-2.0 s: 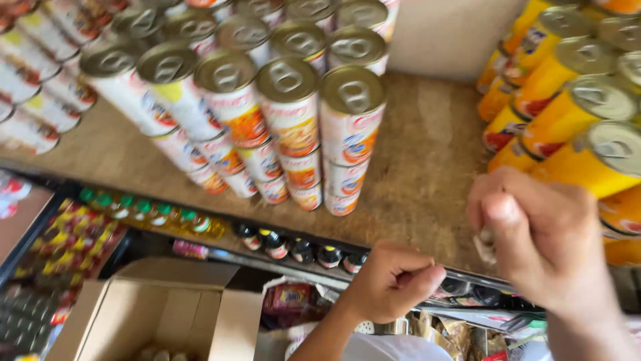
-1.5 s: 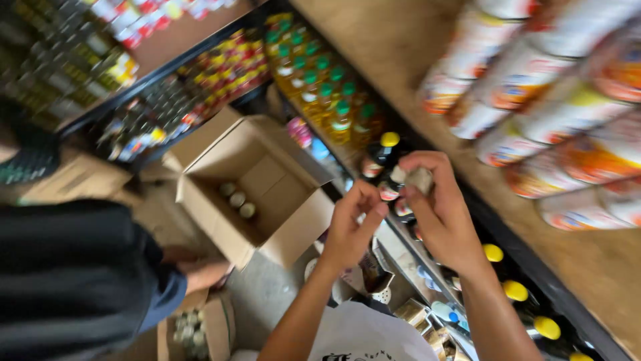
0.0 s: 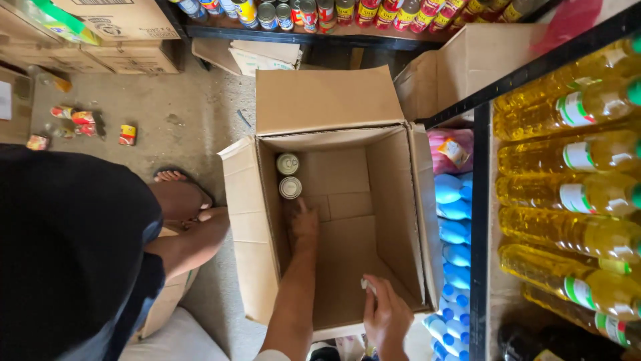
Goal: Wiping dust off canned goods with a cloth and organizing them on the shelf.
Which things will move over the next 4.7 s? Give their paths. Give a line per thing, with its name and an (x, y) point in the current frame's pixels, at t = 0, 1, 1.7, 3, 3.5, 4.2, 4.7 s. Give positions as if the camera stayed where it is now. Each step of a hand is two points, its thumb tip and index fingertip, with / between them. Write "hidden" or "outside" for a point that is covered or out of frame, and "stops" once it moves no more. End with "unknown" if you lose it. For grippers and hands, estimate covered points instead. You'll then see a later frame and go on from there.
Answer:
small white cloth: (365, 284) outside hidden hidden hidden hidden hidden
left hand: (313, 212)/(318, 207) outside unknown
right hand: (371, 288)/(365, 276) outside unknown

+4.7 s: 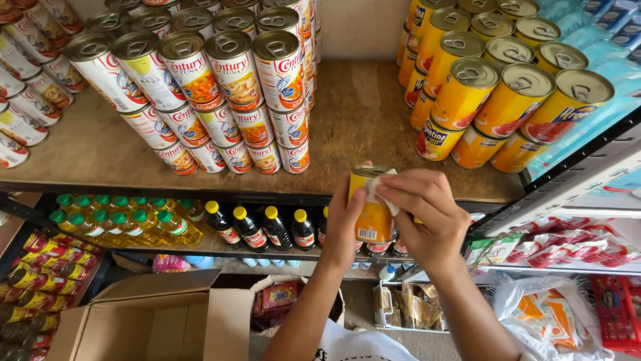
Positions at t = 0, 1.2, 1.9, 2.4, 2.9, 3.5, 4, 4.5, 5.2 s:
yellow Argentina corned beef can: (372, 205) (365, 196) (369, 197) (364, 190) (374, 199) (356, 198) (402, 210) (557, 266) outside
small white cloth: (382, 190) (368, 187) (376, 181) (366, 208) (394, 171) (365, 215) (421, 184) (574, 284) outside
left hand: (366, 186)/(370, 166) (351, 185)/(360, 167) (354, 186)/(364, 170) (343, 179)/(360, 172) (356, 184)/(363, 177) (351, 188)/(360, 178) (383, 184)/(406, 181) (554, 245)/(574, 235) outside
right hand: (388, 192)/(378, 192) (375, 210)/(364, 214) (384, 197)/(367, 197) (377, 217)/(361, 223) (397, 183)/(390, 181) (366, 229)/(362, 232) (425, 203)/(416, 202) (570, 302)/(556, 306) outside

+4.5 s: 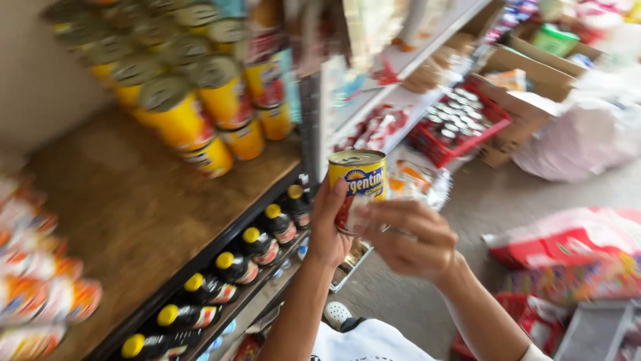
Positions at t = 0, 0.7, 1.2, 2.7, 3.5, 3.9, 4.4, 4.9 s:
yellow Argentina corned beef can: (357, 191) (435, 194) (464, 199) (253, 210) (203, 243) (204, 238) (198, 251) (198, 254)
small white cloth: (359, 213) (458, 195) (461, 222) (246, 246) (176, 248) (179, 240) (185, 263) (189, 302)
left hand: (342, 180)/(350, 159) (415, 180)/(436, 173) (451, 187)/(473, 178) (222, 209)/(230, 182) (173, 243)/(185, 217) (167, 241)/(191, 218) (163, 252)/(185, 228) (174, 254)/(178, 227)
right hand: (364, 229)/(362, 237) (465, 215)/(450, 221) (463, 241)/(451, 243) (267, 260)/(255, 264) (192, 257)/(189, 268) (203, 241)/(187, 257) (209, 280)/(210, 287) (217, 304)/(205, 317)

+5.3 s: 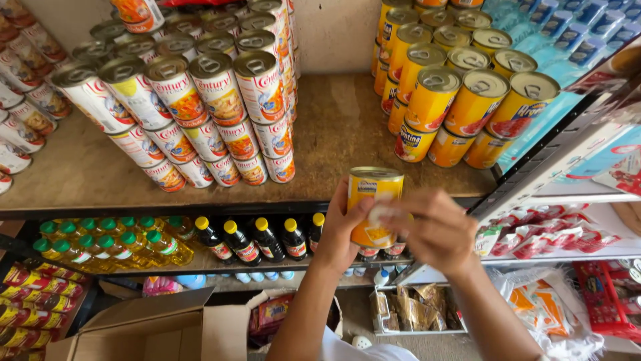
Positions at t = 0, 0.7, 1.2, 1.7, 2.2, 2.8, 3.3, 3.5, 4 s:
yellow Argentina corned beef can: (375, 207) (374, 215) (377, 213) (390, 224) (384, 220) (373, 214) (380, 216) (389, 219) (385, 213)
small white cloth: (382, 215) (386, 236) (448, 209) (399, 205) (386, 232) (400, 226) (396, 222) (394, 224) (394, 204)
left hand: (371, 201)/(368, 182) (370, 197)/(385, 194) (400, 248)/(368, 173) (405, 241)/(388, 193) (393, 218)/(381, 189) (389, 213)/(366, 183) (396, 208)/(375, 182) (397, 210)/(385, 186) (393, 202)/(382, 181)
right hand: (390, 226)/(381, 226) (396, 248)/(390, 252) (448, 215)/(454, 210) (405, 207)/(390, 206) (387, 240)/(377, 245) (392, 226)/(391, 222) (389, 227)/(389, 226) (390, 220)/(384, 226) (393, 200)/(386, 206)

